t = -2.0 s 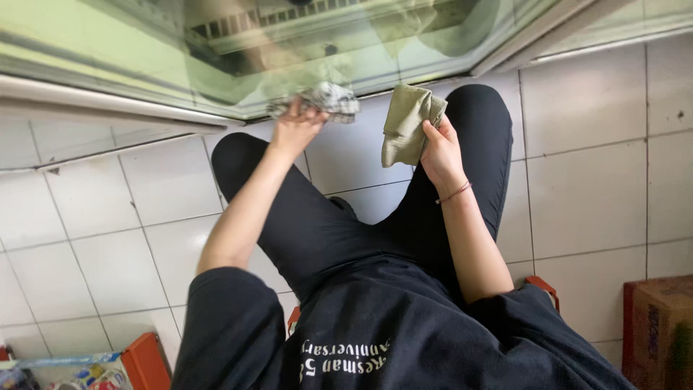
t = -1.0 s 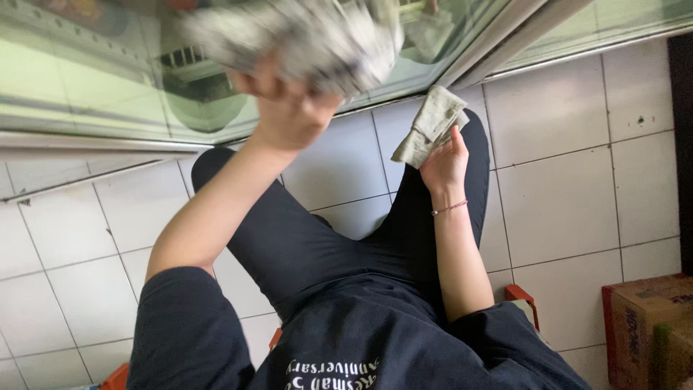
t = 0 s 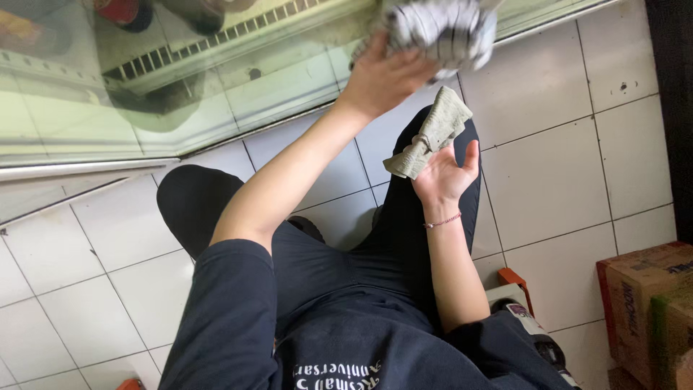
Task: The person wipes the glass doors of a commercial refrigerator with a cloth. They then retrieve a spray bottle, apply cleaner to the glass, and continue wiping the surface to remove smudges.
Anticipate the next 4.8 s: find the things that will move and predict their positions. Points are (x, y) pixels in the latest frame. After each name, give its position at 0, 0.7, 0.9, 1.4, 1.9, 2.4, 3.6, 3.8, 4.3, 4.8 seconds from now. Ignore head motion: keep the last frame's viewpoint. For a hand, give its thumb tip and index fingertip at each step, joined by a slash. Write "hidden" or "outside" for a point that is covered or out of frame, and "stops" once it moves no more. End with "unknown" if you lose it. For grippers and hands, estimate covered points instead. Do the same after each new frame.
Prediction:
black-and-white checkered cloth: (433, 30) (247, 141) (185, 158) (55, 204) outside hidden hidden hidden hidden hidden
olive green cloth: (430, 133) (371, 156) (317, 151) (145, 203) outside hidden hidden hidden hidden hidden
left hand: (415, 75)/(428, 65) (225, 159)/(229, 155) (177, 183)/(182, 180) (96, 232)/(64, 207) outside unknown
right hand: (477, 140)/(443, 114) (410, 150)/(378, 130) (344, 137)/(318, 123) (139, 180)/(130, 169) outside unknown

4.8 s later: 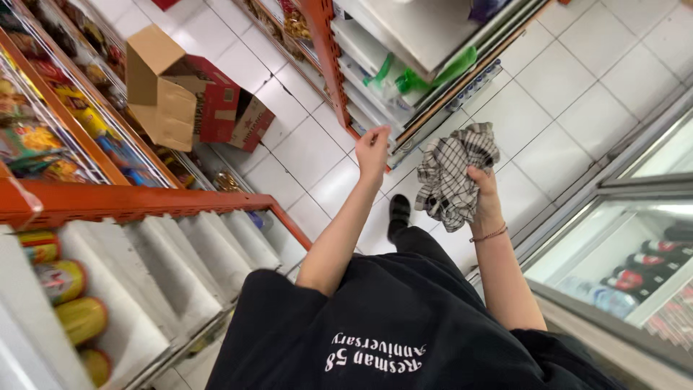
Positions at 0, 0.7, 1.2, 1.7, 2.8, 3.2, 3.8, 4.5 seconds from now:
black-and-white checkered cloth: (456, 173) (445, 133) (375, 246) (346, 362) outside outside outside outside
green spray bottle: (424, 76) (388, 105) (344, 299) outside outside outside outside outside
left hand: (385, 128)/(389, 131) (369, 137)/(371, 144) (358, 306)/(351, 326) outside outside outside outside outside
right hand: (470, 168)/(460, 144) (461, 120)/(440, 111) (369, 233)/(349, 236) (332, 358)/(318, 369) outside outside outside outside

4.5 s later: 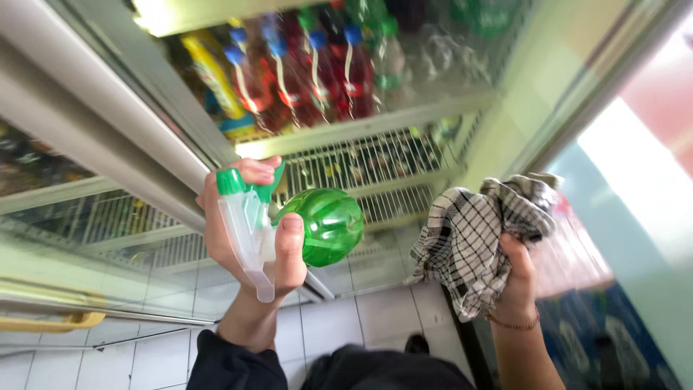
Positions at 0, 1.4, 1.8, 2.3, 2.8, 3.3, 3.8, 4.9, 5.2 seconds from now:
black-and-white checkered cloth: (479, 238) (557, 229) (519, 262) (518, 266) (495, 263) (503, 261) (481, 266) outside outside
olive green cloth: hidden (626, 180) (563, 217) (563, 225) (533, 229) (544, 226) hidden outside outside
green spray bottle: (295, 224) (477, 222) (427, 263) (396, 288) (367, 304) (399, 313) (363, 321) (528, 359) outside
left hand: (298, 210)/(267, 173) (465, 211)/(435, 189) (442, 261)/(422, 241) (403, 282)/(391, 268) (371, 293)/(360, 283) (411, 308)/(402, 297) (365, 308)/(357, 300) (501, 372)/(500, 357) outside
right hand: (505, 237)/(488, 204) (574, 230)/(575, 199) (535, 258)/(532, 231) (534, 259)/(528, 237) (512, 257)/(510, 238) (521, 259)/(518, 238) (497, 259)/(494, 242) outside outside

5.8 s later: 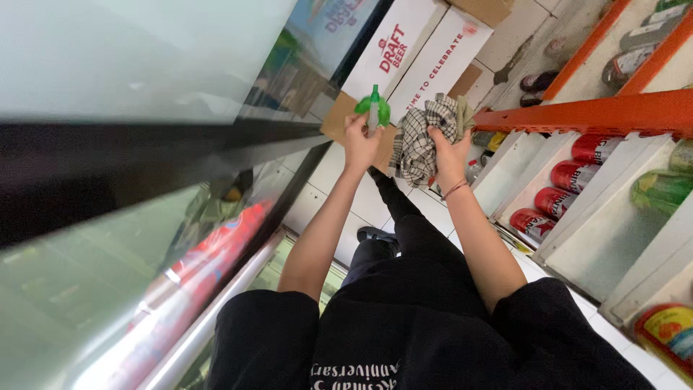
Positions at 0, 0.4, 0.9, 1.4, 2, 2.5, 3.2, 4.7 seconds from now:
black-and-white checkered cloth: (422, 141) (433, 121) (435, 117) (432, 121) (429, 118) (393, 108) (351, 91) (351, 91)
olive green cloth: (463, 115) (473, 96) (477, 93) (474, 100) (468, 96) (461, 117) (411, 105) (198, 380)
green spray bottle: (374, 110) (375, 97) (396, 94) (401, 93) (399, 85) stops
left hand: (381, 128)/(371, 110) (376, 112)/(375, 96) (398, 101)/(394, 89) (397, 96)/(391, 74) (392, 101)/(363, 87) (389, 121)/(371, 88) (388, 113)/(371, 89) outside
right hand: (431, 128)/(460, 118) (442, 104)/(460, 99) (446, 100)/(467, 97) (445, 105)/(464, 103) (437, 104)/(455, 98) (469, 109)/(463, 108) (427, 107)/(422, 100) (200, 339)/(195, 347)

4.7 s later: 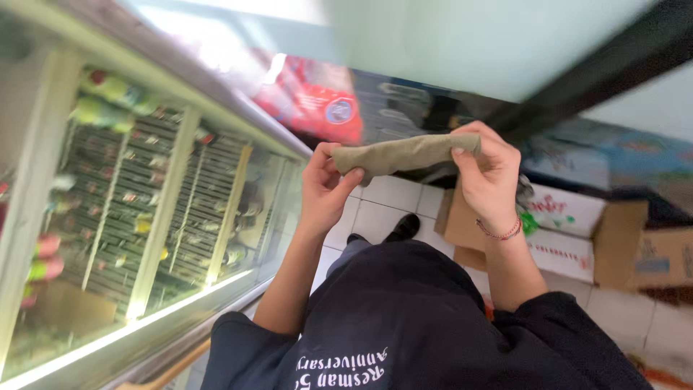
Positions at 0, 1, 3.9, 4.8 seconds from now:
olive green cloth: (406, 155) (37, 72) hidden outside
left hand: (361, 172)/(345, 153) (34, 152)/outside unknown
right hand: (455, 148)/(449, 146) (91, 73)/(41, 4) unknown

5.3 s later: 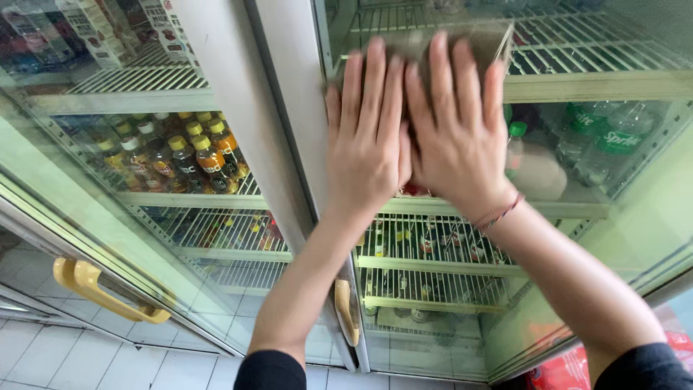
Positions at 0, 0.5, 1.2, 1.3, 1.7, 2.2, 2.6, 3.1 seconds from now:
olive green cloth: (417, 63) (485, 96) (642, 30) (623, 60) (562, 210) (584, 229) (601, 242) hidden
left hand: (398, 123)/(391, 76) (459, 153)/(462, 107) (614, 38)/(621, 4) (598, 77)/(614, 34) (553, 237)/(559, 204) unknown
right hand: (407, 115)/(415, 68) (460, 149)/(487, 97) unknown

